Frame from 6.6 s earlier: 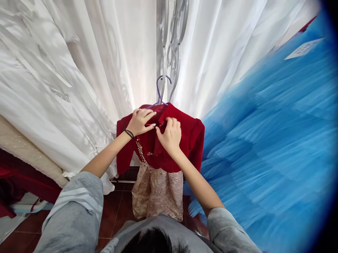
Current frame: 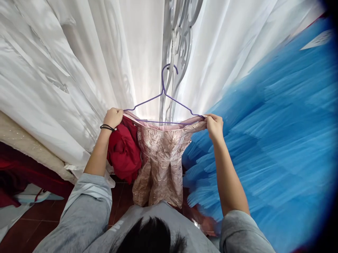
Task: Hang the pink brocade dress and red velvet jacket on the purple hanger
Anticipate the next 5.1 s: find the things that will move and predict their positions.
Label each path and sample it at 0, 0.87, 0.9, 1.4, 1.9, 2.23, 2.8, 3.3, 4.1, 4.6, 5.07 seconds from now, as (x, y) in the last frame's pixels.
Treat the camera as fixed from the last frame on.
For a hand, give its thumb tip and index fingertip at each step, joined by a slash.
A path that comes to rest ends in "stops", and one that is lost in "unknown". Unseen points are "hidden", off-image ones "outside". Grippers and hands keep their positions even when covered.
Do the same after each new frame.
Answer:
red velvet jacket: (125, 149) (149, 198) (150, 197) (158, 206) (165, 212) stops
pink brocade dress: (160, 160) (168, 194) (169, 192) (158, 191) (156, 194) (157, 198) (158, 195) (158, 193) (157, 161) (153, 164) (164, 160)
left hand: (121, 111)/(122, 118) (155, 166)/(154, 165) (156, 167)/(155, 165) unknown
right hand: (207, 119)/(201, 117) (159, 173)/(157, 169) (160, 172)/(158, 170) (173, 164)/(174, 168) (164, 172)/(166, 175) (162, 178)/(163, 180) (163, 179)/(161, 181) (184, 171)/(184, 168) (205, 137)/(209, 129) (188, 136)/(189, 135) (211, 133)/(212, 131)

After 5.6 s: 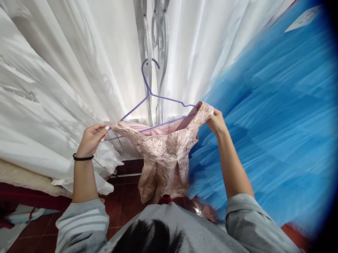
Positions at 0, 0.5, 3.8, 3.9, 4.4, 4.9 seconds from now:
red velvet jacket: (166, 200) (166, 200) (166, 183) (169, 183) (156, 186) (146, 170)
pink brocade dress: (164, 158) (159, 160) (144, 158) stops
right hand: (203, 110)/(202, 107) (189, 111)/(194, 114) (169, 158)/(161, 156) (168, 158)/(161, 157) (179, 191)/(170, 173) (184, 147)/(182, 142)

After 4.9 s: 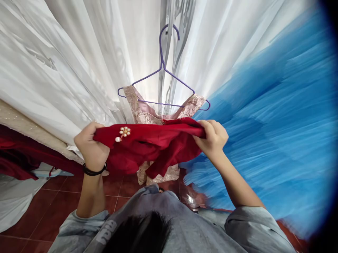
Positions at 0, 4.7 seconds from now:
red velvet jacket: (151, 146) (162, 98)
left hand: (108, 132)/(108, 134) (70, 69)/(72, 78)

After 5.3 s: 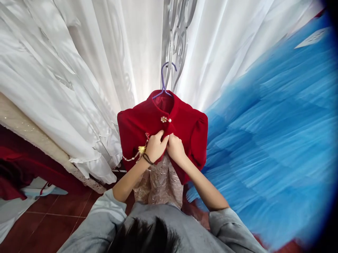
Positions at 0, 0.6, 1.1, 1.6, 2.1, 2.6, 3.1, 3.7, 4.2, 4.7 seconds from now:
left hand: (166, 137)/(165, 141) (156, 117)/(156, 120) (157, 105)/(156, 106) (162, 94)/(163, 96) (157, 121)/(157, 116) (157, 134)/(154, 129) (142, 113)/(141, 115) (131, 111)/(130, 111) (128, 111)/(128, 114) (134, 118)/(132, 110)
right hand: (169, 140)/(169, 127) (170, 124)/(163, 117) (167, 125)/(165, 127) (156, 115)/(156, 116) (163, 117)/(163, 118) (161, 117)/(162, 112) (166, 105)/(167, 103) (169, 118)/(162, 111) (158, 136)/(156, 134) (147, 122)/(146, 122)

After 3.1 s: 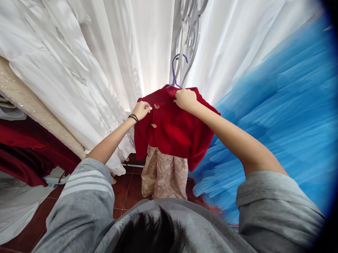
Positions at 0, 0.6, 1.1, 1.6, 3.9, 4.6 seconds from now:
left hand: (151, 107)/(151, 110) (140, 106)/(140, 106) (138, 105)/(138, 109) (144, 112)/(142, 104) (144, 182)/(145, 184) (164, 122)/(153, 113)
right hand: (176, 99)/(176, 97) (178, 112)/(172, 105) (167, 129)/(166, 128) (156, 116)/(155, 116) (187, 155)/(190, 153) (176, 127)/(197, 117)

